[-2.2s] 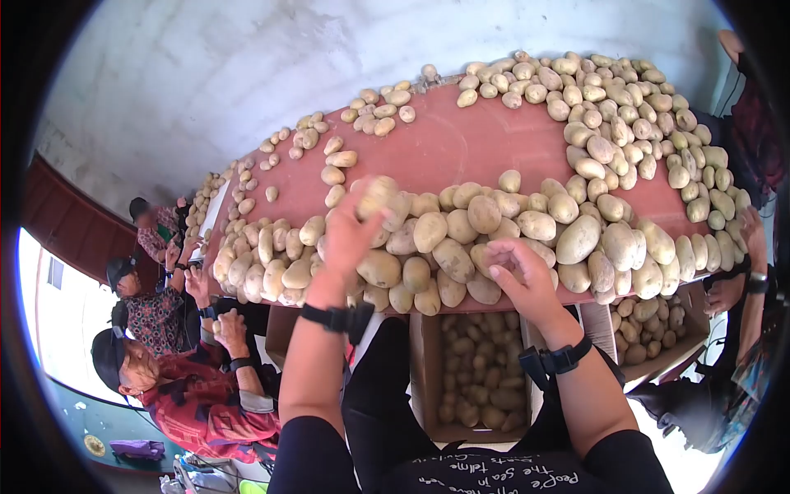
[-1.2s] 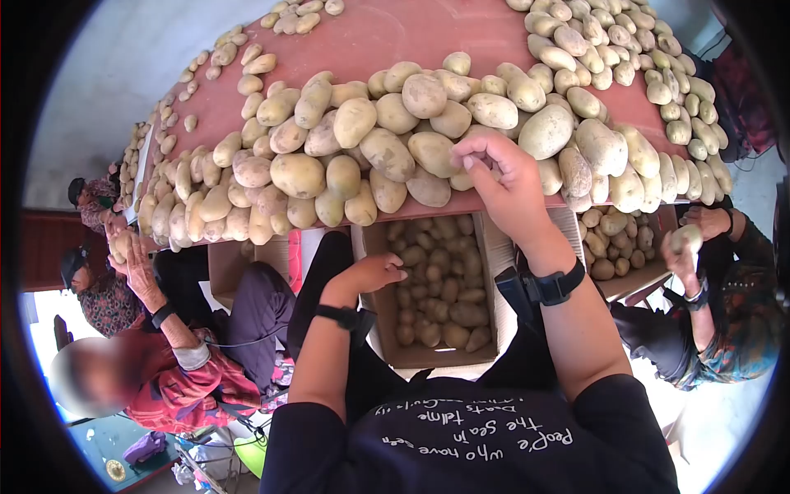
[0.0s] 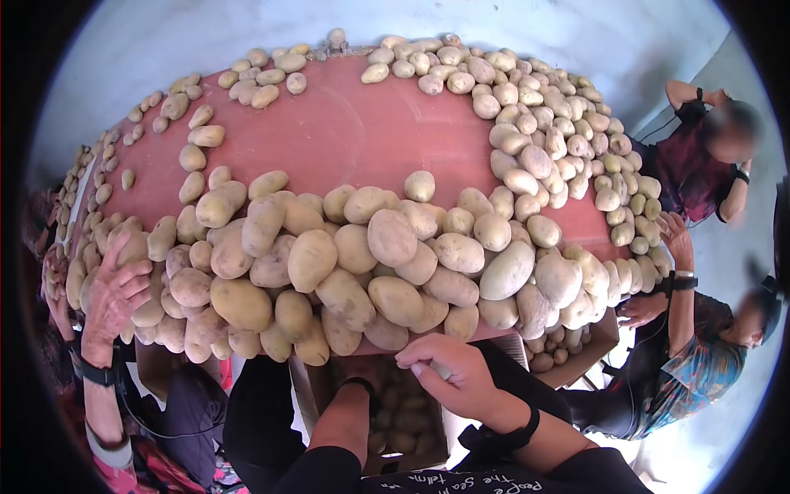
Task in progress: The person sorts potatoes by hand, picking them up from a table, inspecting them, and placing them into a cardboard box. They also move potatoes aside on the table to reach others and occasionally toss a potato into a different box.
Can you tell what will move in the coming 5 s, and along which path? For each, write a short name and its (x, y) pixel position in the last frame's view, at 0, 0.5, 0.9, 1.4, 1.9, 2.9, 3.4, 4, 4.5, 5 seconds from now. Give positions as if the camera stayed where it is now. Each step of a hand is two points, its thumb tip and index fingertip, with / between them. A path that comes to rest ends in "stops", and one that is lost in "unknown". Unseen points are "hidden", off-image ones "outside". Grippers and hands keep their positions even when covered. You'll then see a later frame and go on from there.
large pale oval potato: hidden hidden hidden hidden (399, 404) (337, 265) (350, 263) stops
blotchy oblong potato: hidden hidden hidden hidden (411, 378) (440, 247) stops
left hand: (371, 363)/(360, 348) (363, 362)/(356, 347) (383, 364)/(376, 347) (385, 368)/(377, 353) (392, 410)/(409, 372) (369, 309)/(325, 250) (367, 301)/(334, 272) (393, 381)/(392, 374) (397, 335)/(397, 319) (404, 330)/(398, 314)
right hand: (418, 367)/(405, 359) (394, 376)/(384, 368) (389, 390)/(379, 383) (398, 383)/(389, 375) (437, 406)/(409, 371) (454, 296)/(467, 254) (463, 299)/(484, 260) (513, 316)/(523, 296) (505, 349)/(505, 337) (487, 353)/(487, 342)

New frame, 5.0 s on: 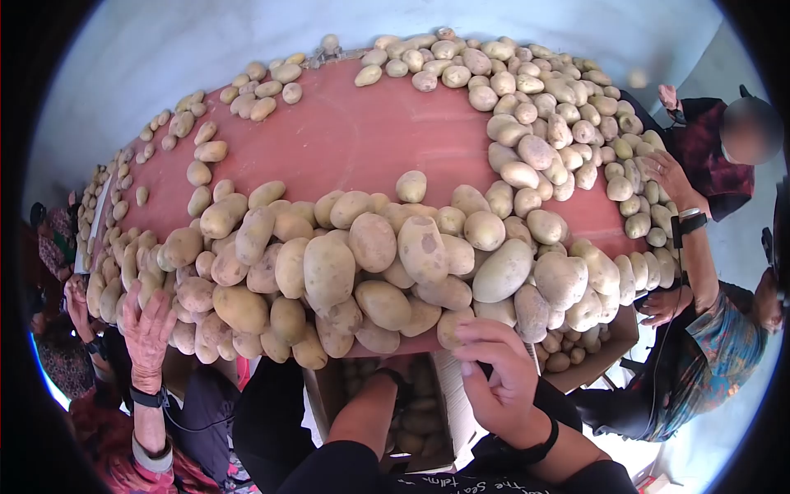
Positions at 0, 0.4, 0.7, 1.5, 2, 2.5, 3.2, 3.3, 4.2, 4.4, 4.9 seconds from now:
tan potato: hidden (391, 365) (373, 435) (492, 272) hidden hidden hidden hidden hidden hidden hidden
yellowish oval potato: hidden (396, 385) (386, 448) (320, 457) (395, 419) (460, 251) (442, 186) (442, 188) stops
left hand: (413, 331)/(407, 315) (395, 372)/(396, 352) (357, 448)/(386, 410) (274, 451)/(321, 433) (251, 362)/(251, 356) (231, 345)/(210, 334) (232, 370)/(214, 356) (227, 377)/(211, 364) outside/(223, 487) outside (206, 471)/(223, 443)
right hand: (464, 361)/(459, 351) (422, 393)/(409, 387) (383, 456)/(359, 430) (427, 352)/(418, 304) (387, 448)/(368, 401) (456, 291)/(449, 225) (452, 183)/(457, 182) (452, 187)/(454, 188) unknown

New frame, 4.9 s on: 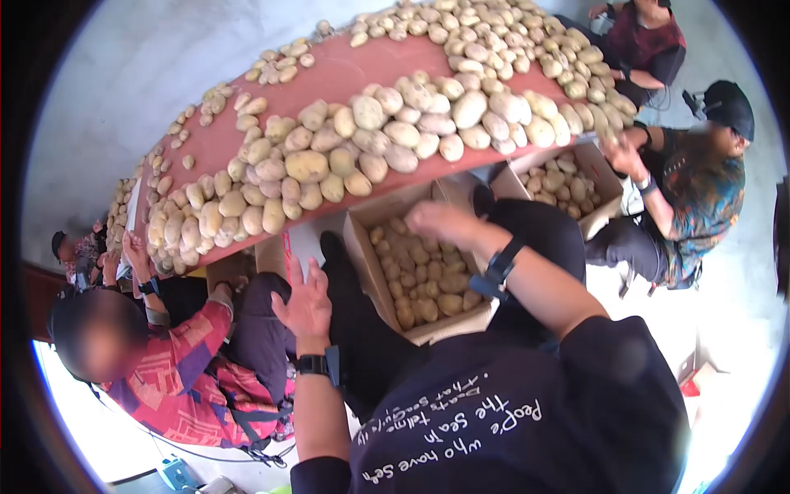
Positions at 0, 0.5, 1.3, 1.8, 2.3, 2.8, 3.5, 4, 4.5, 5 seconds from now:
plump beige potato: hidden hidden (424, 235) (431, 63) (429, 78) stops
yellow oval potato: hidden hidden hidden hidden hidden hidden (431, 215) (447, 112) (449, 112) (455, 121)
left hand: (273, 296)/(293, 258) (275, 285)/(309, 248) (296, 267)/(333, 234) (296, 269)/(332, 235) (293, 272)/(328, 237) (290, 267)/(329, 237) (305, 261)/(341, 231) (299, 266)/(337, 235) stops
right hand: (417, 219)/(415, 229) (452, 280)/(451, 279) (426, 253)/(430, 231) (428, 69)/(447, 58) (422, 146)/(430, 149) (447, 304)/(449, 302) (442, 209)/(428, 206) (442, 127)/(462, 97) (446, 137)/(469, 103) (443, 133)/(471, 101)

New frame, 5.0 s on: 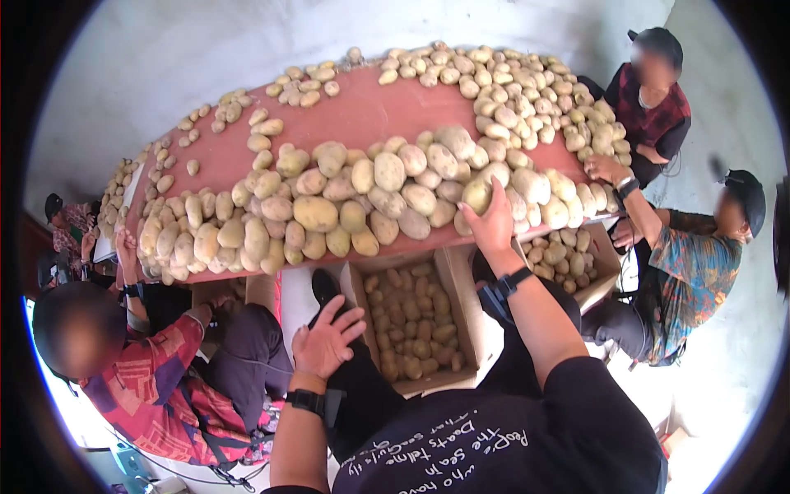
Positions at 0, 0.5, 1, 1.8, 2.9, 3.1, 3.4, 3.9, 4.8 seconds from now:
yellow oval potato: (476, 195) (426, 108) (418, 133) stops
rounded pale potato: hidden hidden hidden hidden hidden hidden (417, 318) (448, 130) (376, 147)
left hand: (300, 325)/(340, 297) (289, 327)/(332, 299) (292, 327)/(335, 299) (279, 331)/(322, 303) (276, 331)/(318, 306) (278, 330)/(320, 305) (287, 327)/(327, 302) (295, 329)/(336, 302) (284, 336)/(325, 306)
right hand: (463, 207)/(496, 178) (418, 121)/(433, 96) (421, 134)/(418, 121) (428, 307)/(428, 302) (426, 327)/(430, 312) (429, 325)/(433, 313) (418, 329)/(406, 315) (447, 160)/(448, 108) (376, 149)/(369, 143)

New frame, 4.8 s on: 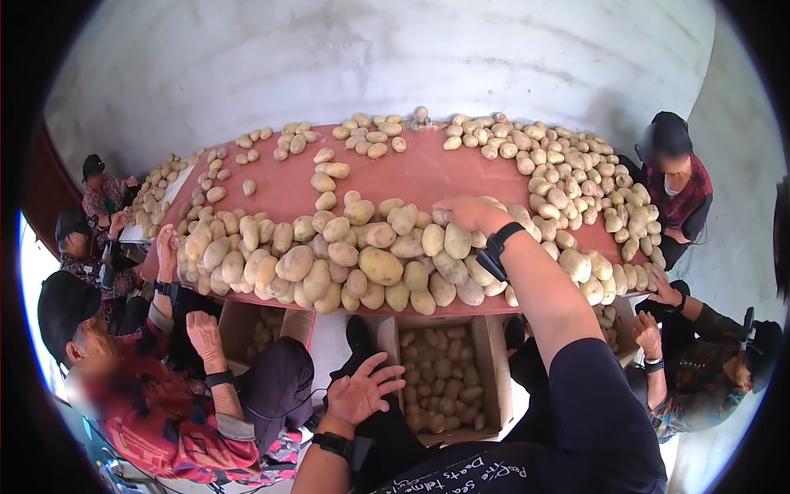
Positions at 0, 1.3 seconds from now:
rounded pale potato: (444, 214) (494, 214)
right hand: (447, 216)/(439, 209) (436, 422)/(429, 419)

